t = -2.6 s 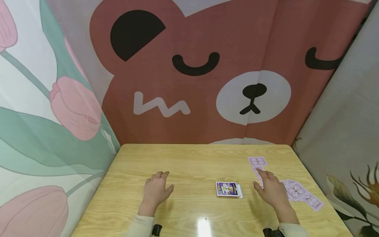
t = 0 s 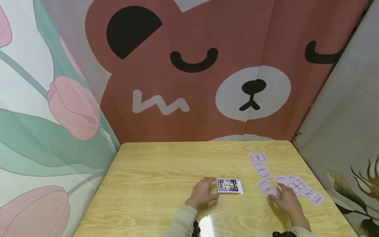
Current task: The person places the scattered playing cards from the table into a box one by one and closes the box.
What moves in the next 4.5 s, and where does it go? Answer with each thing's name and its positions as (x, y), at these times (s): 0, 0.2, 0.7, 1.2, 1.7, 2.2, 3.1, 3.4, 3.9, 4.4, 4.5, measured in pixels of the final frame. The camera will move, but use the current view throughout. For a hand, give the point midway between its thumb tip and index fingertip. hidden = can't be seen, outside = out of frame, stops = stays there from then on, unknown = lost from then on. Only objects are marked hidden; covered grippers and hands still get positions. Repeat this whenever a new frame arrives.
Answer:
purple playing card box: (227, 186) (227, 186) (228, 186) (228, 186) (229, 186) (228, 186) (219, 185) (219, 185) (215, 184) stops
left hand: (218, 188) (219, 187) (222, 187) (226, 186) (228, 188) (227, 187) (218, 188) (218, 188) (214, 186) stops
right hand: (277, 190) (277, 190) (277, 191) (277, 189) (279, 190) (277, 187) (258, 187) (258, 186) (271, 189) (278, 191) (278, 191)

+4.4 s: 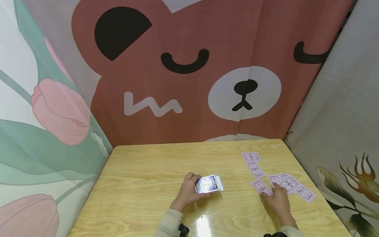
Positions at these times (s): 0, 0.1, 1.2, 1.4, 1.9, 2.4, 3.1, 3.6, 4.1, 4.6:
pink-backed playing card: (262, 188) (262, 187) (264, 187) (263, 187) (265, 184) (262, 182) (249, 180) (240, 176) (235, 175) (230, 175)
right hand: (271, 190) (271, 190) (274, 193) (275, 190) (278, 187) (275, 185) (259, 180) (251, 177) (245, 175) (240, 174)

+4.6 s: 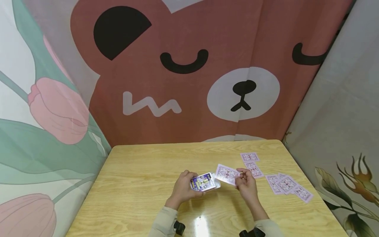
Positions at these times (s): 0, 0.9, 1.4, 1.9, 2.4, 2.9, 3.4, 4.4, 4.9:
pink-backed playing card: (228, 175) (223, 181) (219, 181) (217, 182) (217, 182) (217, 182) (217, 183) hidden hidden
right hand: (238, 174) (232, 179) (229, 177) (224, 177) (226, 180) (221, 180) (221, 182) stops

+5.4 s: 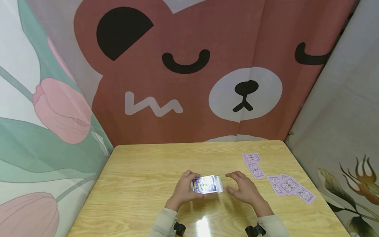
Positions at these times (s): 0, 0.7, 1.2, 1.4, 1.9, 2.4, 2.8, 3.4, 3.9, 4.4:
pink-backed playing card: (252, 158) (252, 158) (252, 158) (252, 158) (251, 158) (247, 160) (246, 163) stops
right hand: (228, 182) (241, 176) (249, 168) (249, 166) (246, 166) (243, 173) (252, 164) stops

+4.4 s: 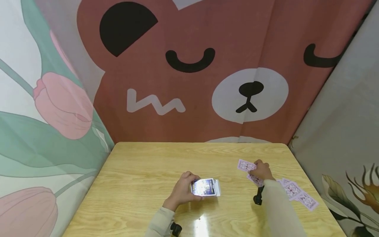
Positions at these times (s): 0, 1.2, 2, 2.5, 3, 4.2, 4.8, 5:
pink-backed playing card: (247, 166) (247, 165) (245, 168) (242, 169) (238, 170) (227, 180) (224, 183) (224, 182)
right hand: (254, 169) (256, 164) (256, 167) (252, 167) (247, 168) (236, 179) stops

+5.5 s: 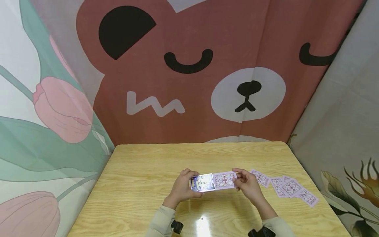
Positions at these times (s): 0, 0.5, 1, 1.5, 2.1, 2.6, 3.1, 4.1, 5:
right hand: (234, 176) (233, 177) (229, 178) (232, 179) (227, 180) (226, 183) (224, 181) (221, 184) (220, 186)

